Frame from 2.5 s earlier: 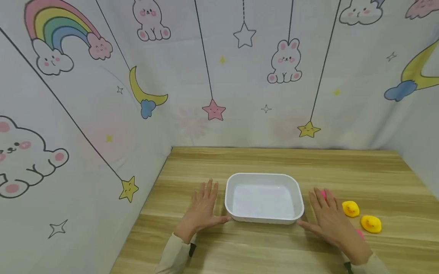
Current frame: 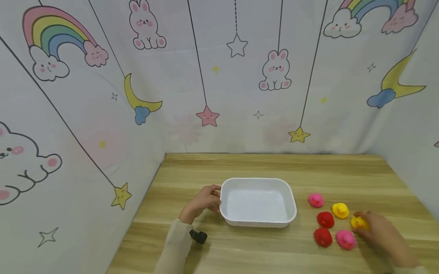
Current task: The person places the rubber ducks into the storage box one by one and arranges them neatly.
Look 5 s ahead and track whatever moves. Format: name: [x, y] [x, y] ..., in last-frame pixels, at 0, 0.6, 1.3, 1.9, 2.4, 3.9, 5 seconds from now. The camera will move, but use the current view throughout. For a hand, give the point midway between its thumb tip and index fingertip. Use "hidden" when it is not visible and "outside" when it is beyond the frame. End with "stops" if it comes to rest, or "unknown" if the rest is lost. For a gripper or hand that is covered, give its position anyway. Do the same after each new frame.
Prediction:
yellow rubber duck: [359, 223] [354, 210] [335, 189] [306, 178] [284, 172] [235, 187] [236, 198]
right hand: [347, 221] [346, 208] [328, 188] [299, 176] [278, 172] [230, 187] [231, 197]

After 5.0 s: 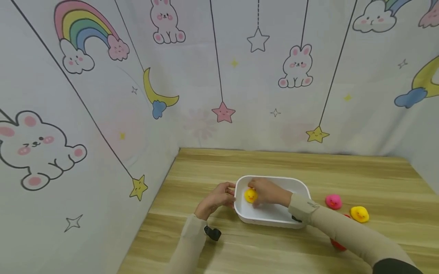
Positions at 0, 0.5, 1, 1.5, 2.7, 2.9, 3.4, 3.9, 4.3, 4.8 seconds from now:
pink rubber duck: [333, 202] [333, 202] [333, 202] [333, 202] [333, 202] [336, 201] [337, 197] [333, 187] [327, 184] [311, 181]
right hand: [246, 195] [250, 184] [275, 173] [306, 177] [329, 199] [327, 200] [328, 196] [324, 185] [319, 182] [304, 179]

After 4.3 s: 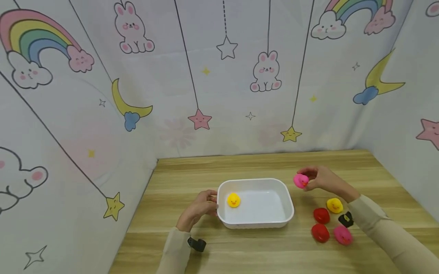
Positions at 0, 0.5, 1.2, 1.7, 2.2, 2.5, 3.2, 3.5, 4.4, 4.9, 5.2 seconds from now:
pink rubber duck: [301, 180] [287, 179] [266, 180] [258, 187] [251, 191] [251, 195] [250, 199] stops
right hand: [294, 180] [281, 178] [261, 181] [252, 187] [246, 192] [245, 193] [246, 201] [246, 198] [266, 185] [289, 182] [304, 183]

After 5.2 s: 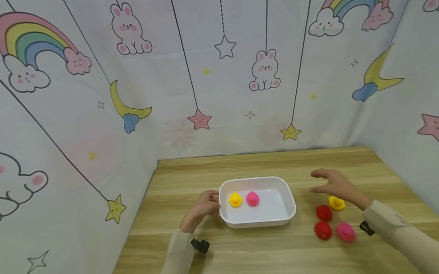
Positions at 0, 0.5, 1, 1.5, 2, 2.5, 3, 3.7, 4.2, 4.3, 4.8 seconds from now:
yellow rubber duck: [337, 202] [337, 202] [335, 202] [332, 197] [323, 191] [307, 186] [284, 182] [268, 189] [266, 194] stops
right hand: [305, 181] [325, 192] [328, 201] [327, 197] [317, 190] [301, 185] [279, 182] [262, 188] [260, 195] stops

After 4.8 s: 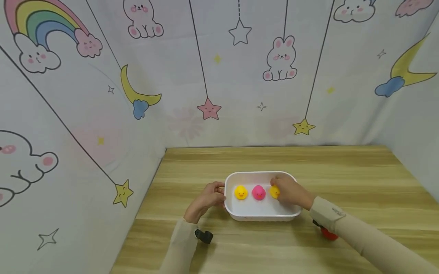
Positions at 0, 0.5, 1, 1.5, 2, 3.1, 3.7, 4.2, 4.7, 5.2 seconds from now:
red rubber duck: [333, 213] [333, 213] [333, 213] [333, 213] [332, 209] [316, 193] [284, 189] [259, 192] [252, 196] [245, 205]
right hand: [269, 191] [280, 177] [313, 187] [324, 204] [323, 208] [308, 192] [277, 190] [253, 191] [246, 196] [239, 204]

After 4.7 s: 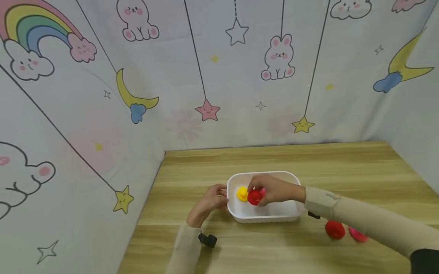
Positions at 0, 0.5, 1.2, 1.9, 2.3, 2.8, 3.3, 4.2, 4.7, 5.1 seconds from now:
red rubber duck: [254, 197] [247, 206] [245, 210] stops
red rubber duck: [335, 229] [335, 229] [335, 229] [335, 229] [335, 229] [335, 229] [335, 229] [335, 230] [334, 228] [330, 214]
right hand: [248, 198] [241, 206] [241, 210] [241, 210] [247, 201] [268, 192] [299, 212] [324, 231] [323, 227] [322, 213]

